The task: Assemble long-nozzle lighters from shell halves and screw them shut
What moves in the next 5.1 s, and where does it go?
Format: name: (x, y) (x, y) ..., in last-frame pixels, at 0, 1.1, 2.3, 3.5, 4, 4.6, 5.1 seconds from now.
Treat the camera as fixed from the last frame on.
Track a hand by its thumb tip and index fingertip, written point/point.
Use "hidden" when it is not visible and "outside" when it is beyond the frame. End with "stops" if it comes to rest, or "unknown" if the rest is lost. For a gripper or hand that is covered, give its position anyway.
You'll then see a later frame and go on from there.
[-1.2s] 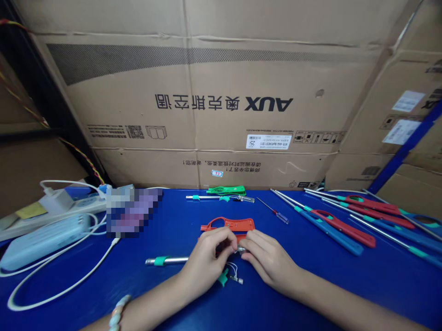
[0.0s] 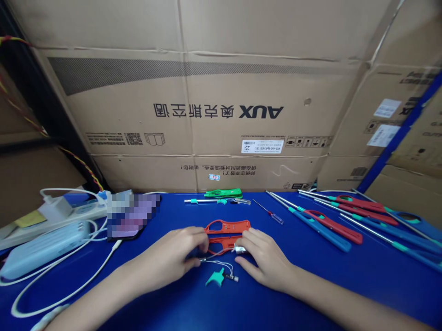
red lighter shell half (base): (228, 244) (232, 247) (231, 251) stops
clear gas tank with valve: (240, 249) (243, 240) (243, 246) (240, 248) stops
left hand: (196, 258)/(205, 255) (192, 244)/(212, 242) (196, 250)/(216, 248) (193, 250)/(216, 250) stops
right hand: (238, 257)/(237, 251) (240, 249)/(238, 243) (245, 247)/(244, 249) stops

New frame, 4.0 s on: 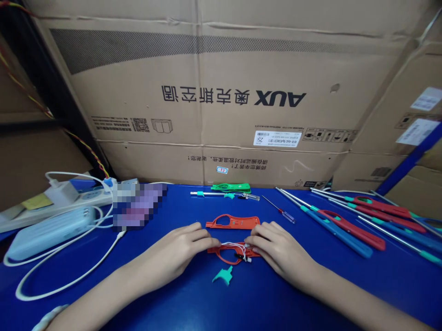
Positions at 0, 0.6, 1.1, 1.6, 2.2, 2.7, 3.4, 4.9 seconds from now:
metal nozzle tube with green collar and wires: hidden hidden hidden hidden (181, 250) (182, 249) (165, 249) (166, 250)
left hand: (199, 246)/(224, 249) (198, 246)/(224, 247) (198, 245)/(224, 250) (199, 245)/(223, 250) (205, 249)/(223, 254) (202, 251)/(226, 251) (192, 256)/(231, 243) (193, 255)/(228, 248)
right hand: (254, 243)/(246, 245) (254, 244)/(245, 247) (254, 244)/(247, 248) (254, 247)/(248, 252) (254, 246)/(249, 252) (255, 251)/(247, 254) (253, 250)/(240, 257) (246, 257)/(240, 255)

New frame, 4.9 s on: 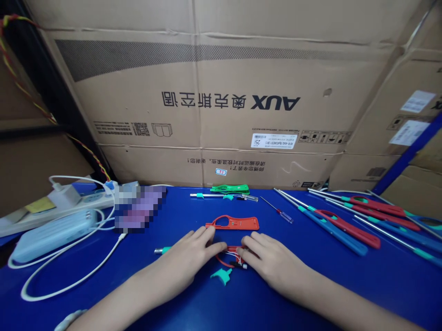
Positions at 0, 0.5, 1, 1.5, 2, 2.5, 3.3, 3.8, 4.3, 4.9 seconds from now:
red lighter shell half (base): (237, 256) (237, 257) (236, 260) (237, 262) (239, 263) stops
left hand: (193, 255)/(227, 248) (196, 255)/(229, 253) (196, 259)/(228, 256) (194, 259)/(226, 258) (194, 258)/(221, 261) (195, 258)/(225, 262) (196, 259)/(232, 256) stops
right hand: (244, 256)/(239, 254) (252, 253)/(245, 257) (250, 263)/(247, 265) (250, 259)/(249, 265) (250, 255)/(248, 262) (253, 255)/(252, 265) (253, 256)/(249, 262) stops

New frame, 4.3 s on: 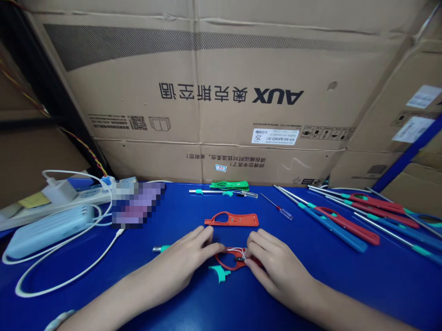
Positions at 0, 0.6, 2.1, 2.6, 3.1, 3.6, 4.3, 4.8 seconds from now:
metal nozzle tube with green collar and wires: (166, 248) (165, 251) (163, 252) (204, 257) (158, 261) (156, 258) (154, 260) (160, 257)
green plastic trigger: (221, 273) (221, 273) (221, 273) (221, 273) (219, 277) (224, 270) (229, 262) (228, 263)
left hand: (197, 253)/(229, 252) (196, 255)/(232, 252) (200, 256)/(229, 254) (195, 259)/(215, 262) (215, 276)/(225, 277) (223, 264)/(224, 270) (225, 257)/(228, 263) (223, 254)/(227, 263)

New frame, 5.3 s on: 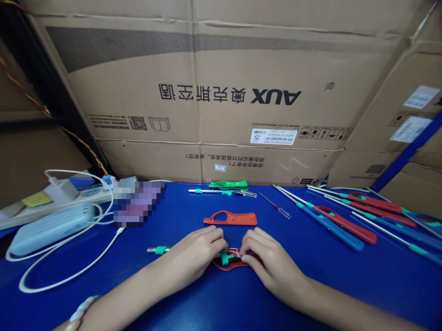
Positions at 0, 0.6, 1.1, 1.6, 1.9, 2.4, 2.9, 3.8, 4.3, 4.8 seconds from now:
metal nozzle tube with green collar and wires: (165, 250) hidden hidden hidden hidden hidden hidden (156, 275) (171, 261) (176, 241)
green plastic trigger: (225, 258) (228, 261) (230, 260) (231, 256) (231, 256) (231, 256) (233, 260) (234, 261) (234, 259) (231, 251)
left hand: (218, 249)/(224, 258) (220, 254)/(226, 260) (223, 255)/(231, 260) (226, 250)/(231, 256) (226, 249)/(233, 255) (225, 249)/(234, 257) (222, 254)/(235, 263) (229, 263)/(229, 270) (229, 269)/(229, 266) (226, 258)/(228, 258)

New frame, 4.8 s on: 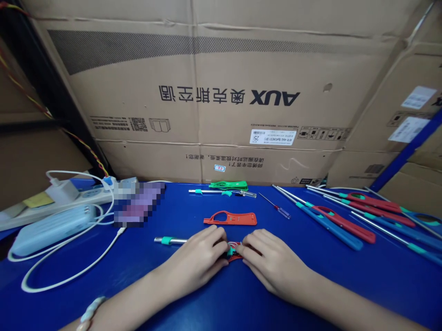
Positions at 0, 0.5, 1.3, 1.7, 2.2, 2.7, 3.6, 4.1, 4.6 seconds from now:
red shell cover with green switch: (234, 219) (234, 219) (235, 219) (235, 225) (239, 229) (239, 222) (240, 231) (241, 247) (240, 250)
metal nozzle tube with green collar and wires: (177, 241) (177, 245) (197, 247) (197, 247) (197, 247) (197, 247) (197, 247) hidden hidden
left hand: (226, 258)/(228, 258) (226, 259)/(229, 259) (204, 222)/(211, 217) (207, 223)/(212, 226) (205, 217)/(209, 220) (203, 211)/(207, 215) (211, 226)/(211, 227) (213, 244)/(217, 246) (210, 245)/(216, 246)
right hand: (246, 257)/(239, 256) (253, 232)/(245, 234) (257, 222)/(246, 214) (263, 223)/(250, 225) (262, 227)/(244, 218) (258, 243)/(245, 215) (256, 237)/(251, 229) (254, 250)/(249, 244) (253, 256)/(247, 247)

